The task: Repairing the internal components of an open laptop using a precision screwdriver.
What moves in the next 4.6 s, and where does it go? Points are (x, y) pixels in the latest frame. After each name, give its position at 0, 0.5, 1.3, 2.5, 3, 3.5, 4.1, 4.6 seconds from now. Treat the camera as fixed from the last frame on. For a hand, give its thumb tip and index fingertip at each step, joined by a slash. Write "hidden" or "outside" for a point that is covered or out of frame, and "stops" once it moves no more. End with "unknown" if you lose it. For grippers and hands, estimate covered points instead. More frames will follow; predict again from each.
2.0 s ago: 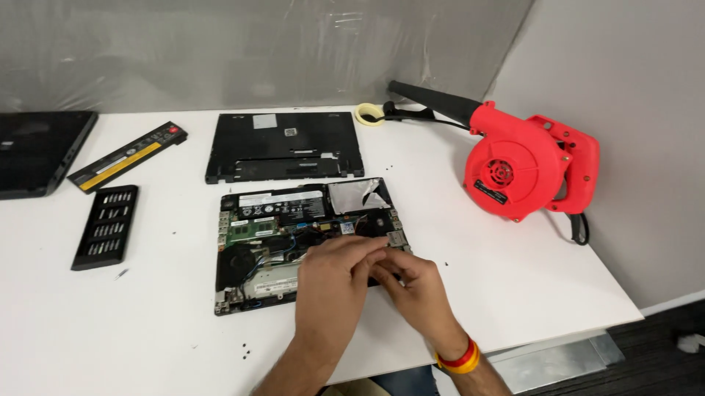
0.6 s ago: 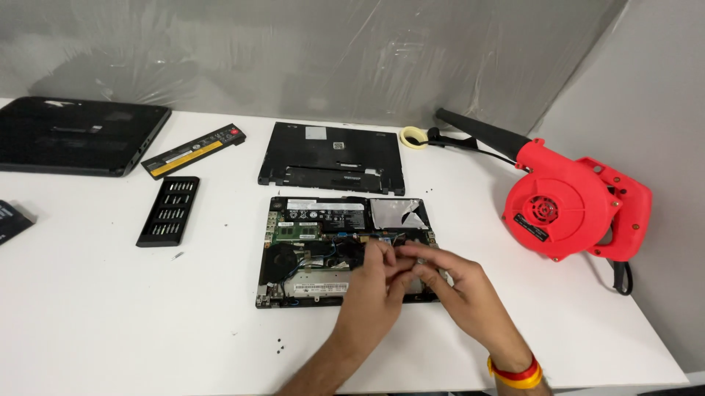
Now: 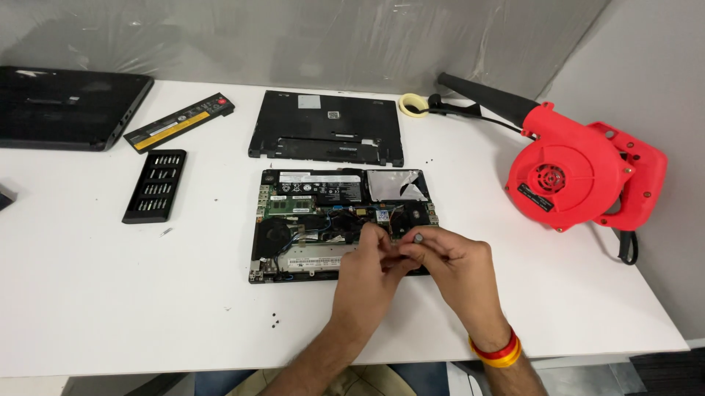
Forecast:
silver precision screwdriver: (415, 241) (414, 239) (418, 236) (416, 244) (396, 266) (348, 276) (360, 288) (358, 288)
tiny black screw: (273, 314) (273, 314) (273, 314) (273, 314) (273, 314) (273, 314) (273, 314) (289, 303)
left hand: (414, 257)/(386, 248) (408, 258)/(389, 256) (403, 256)/(392, 249) (399, 265)/(388, 249) unknown
right hand: (410, 247)/(406, 239) (420, 248)/(408, 232) (415, 245)/(427, 226) (418, 247)/(428, 234) (405, 263)/(415, 253) (363, 281)/(372, 285) (361, 289)/(358, 287) (359, 290)/(356, 288)

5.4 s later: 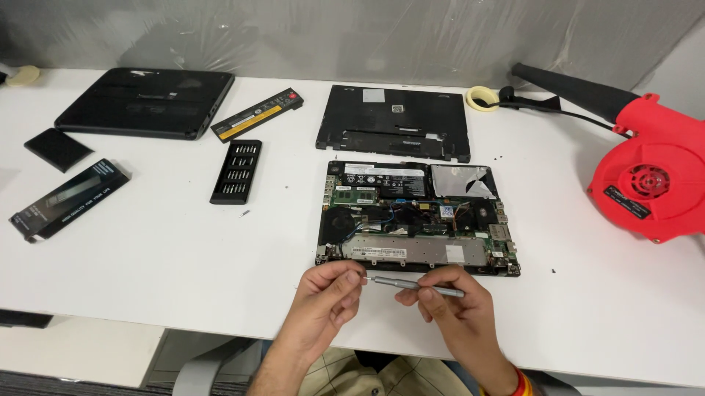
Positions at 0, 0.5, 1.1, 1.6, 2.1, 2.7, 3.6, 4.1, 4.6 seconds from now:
silver precision screwdriver: (418, 286) (415, 286) (417, 294) (405, 290) (406, 289) (419, 287) (460, 251) (453, 247) (452, 248)
left hand: (353, 273)/(363, 273) (355, 278)/(365, 277) (361, 281)/(369, 281) (360, 279)/(368, 273) (360, 277)/(368, 270) (368, 282)/(376, 275) stops
right hand: (426, 289)/(421, 285) (424, 291)/(418, 285) (420, 296)/(423, 288) (409, 302)/(420, 287) (410, 301)/(421, 286) (426, 294)/(427, 280) (456, 251)/(451, 243) (449, 247)/(446, 241) (446, 247)/(444, 241)

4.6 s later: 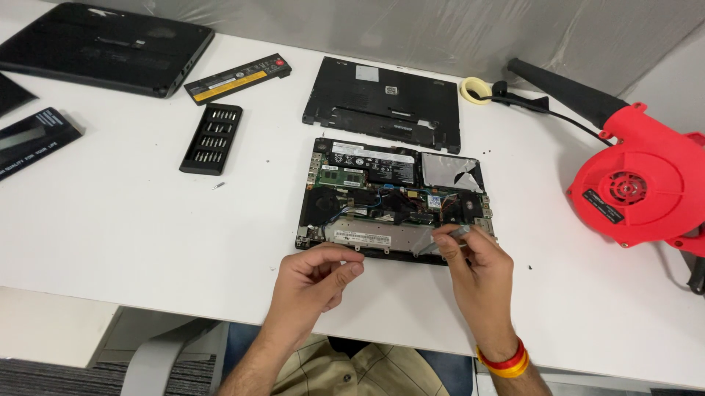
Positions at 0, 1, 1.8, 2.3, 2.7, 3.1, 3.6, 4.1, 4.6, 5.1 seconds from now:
silver precision screwdriver: (444, 239) (421, 230) (433, 229) (440, 228) (435, 234) (440, 229) (435, 227) (423, 238) (436, 225) (434, 226)
left hand: (356, 268)/(361, 261) (451, 241)/(445, 224) (451, 237)/(445, 214) (448, 241)/(463, 202) (452, 241)/(449, 195) (465, 251)/(463, 194) (441, 234)/(447, 197) (456, 244)/(448, 201) (450, 237)/(438, 205) (441, 237)/(433, 201)
right hand: (438, 238)/(437, 232) (422, 244)/(432, 235) (424, 251)/(430, 233) (429, 247)/(429, 227) (421, 253)/(428, 230) (427, 251)/(428, 237) (424, 250)/(422, 233) (421, 257)/(428, 240) (425, 251)/(429, 236) (426, 251)/(423, 233)

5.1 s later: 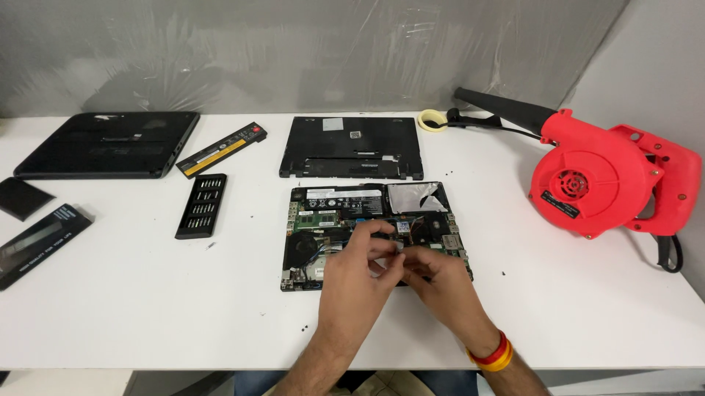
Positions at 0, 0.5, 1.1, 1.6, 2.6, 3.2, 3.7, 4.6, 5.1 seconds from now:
left hand: (401, 258)/(388, 228) (408, 261)/(394, 237) (414, 265)/(393, 227) (406, 254)/(386, 249) (404, 256)/(395, 244) (403, 257)/(403, 247) stops
right hand: (400, 273)/(396, 257) (397, 277)/(401, 254) (402, 277)/(399, 257) (398, 279)/(409, 264) (399, 276)/(395, 260) (396, 276)/(394, 260) (400, 273)/(398, 269) (393, 274)/(395, 255) (399, 269)/(392, 263)

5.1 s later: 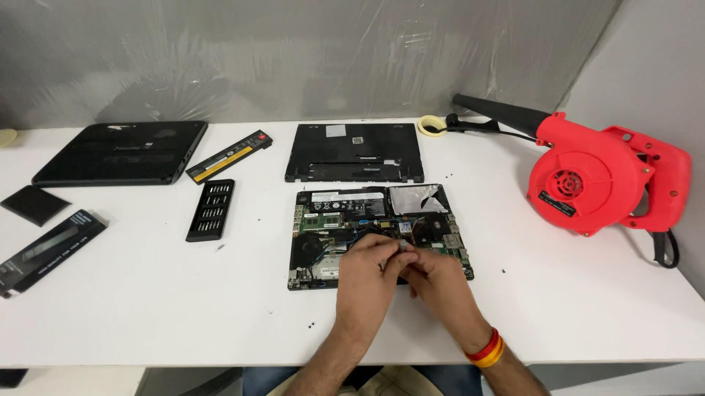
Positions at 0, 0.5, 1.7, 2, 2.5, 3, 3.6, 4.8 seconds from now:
silver precision screwdriver: (403, 246) (408, 246) (404, 243) (405, 243) (399, 245) (403, 242) (401, 242) (392, 286)
left hand: (410, 256)/(408, 247) (408, 255)/(406, 241) (406, 249)/(406, 238) (404, 249)/(408, 240) (401, 250)/(407, 239) (409, 251)/(405, 239) (408, 251)/(405, 244) (309, 327)/(308, 317)
right hand: (402, 269)/(396, 264) (402, 269)/(403, 257) (401, 268)/(397, 258) (403, 268)/(400, 256) (400, 275)/(394, 263) (403, 272)/(401, 257) (408, 273)/(401, 259) (369, 292)/(368, 290)

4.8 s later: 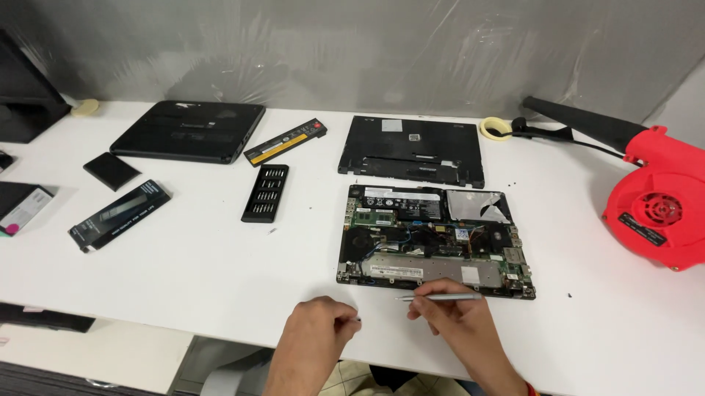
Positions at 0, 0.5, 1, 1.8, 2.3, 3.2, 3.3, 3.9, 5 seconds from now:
silver precision screwdriver: (443, 297) (440, 295) (441, 297) (439, 298) (434, 303) (425, 311) (426, 310) (423, 307) (423, 302)
tiny black screw: (358, 320) hidden hidden hidden hidden (378, 303) (378, 303) hidden hidden
left hand: (353, 328)/(353, 317) (374, 310)/(374, 307) (383, 305)/(383, 298) (378, 300)/(379, 292) (378, 302)/(376, 298) (370, 303)/(373, 286) (370, 303)/(373, 286) (374, 304)/(378, 291) (374, 295)/(376, 283)
right hand: (418, 300)/(416, 297) (421, 298)/(416, 293) (421, 300)/(415, 295) (422, 299)/(416, 295) (419, 305)/(416, 301) (410, 319)/(405, 308) (410, 319)/(405, 307) (406, 312)/(401, 304) (416, 309)/(406, 296)

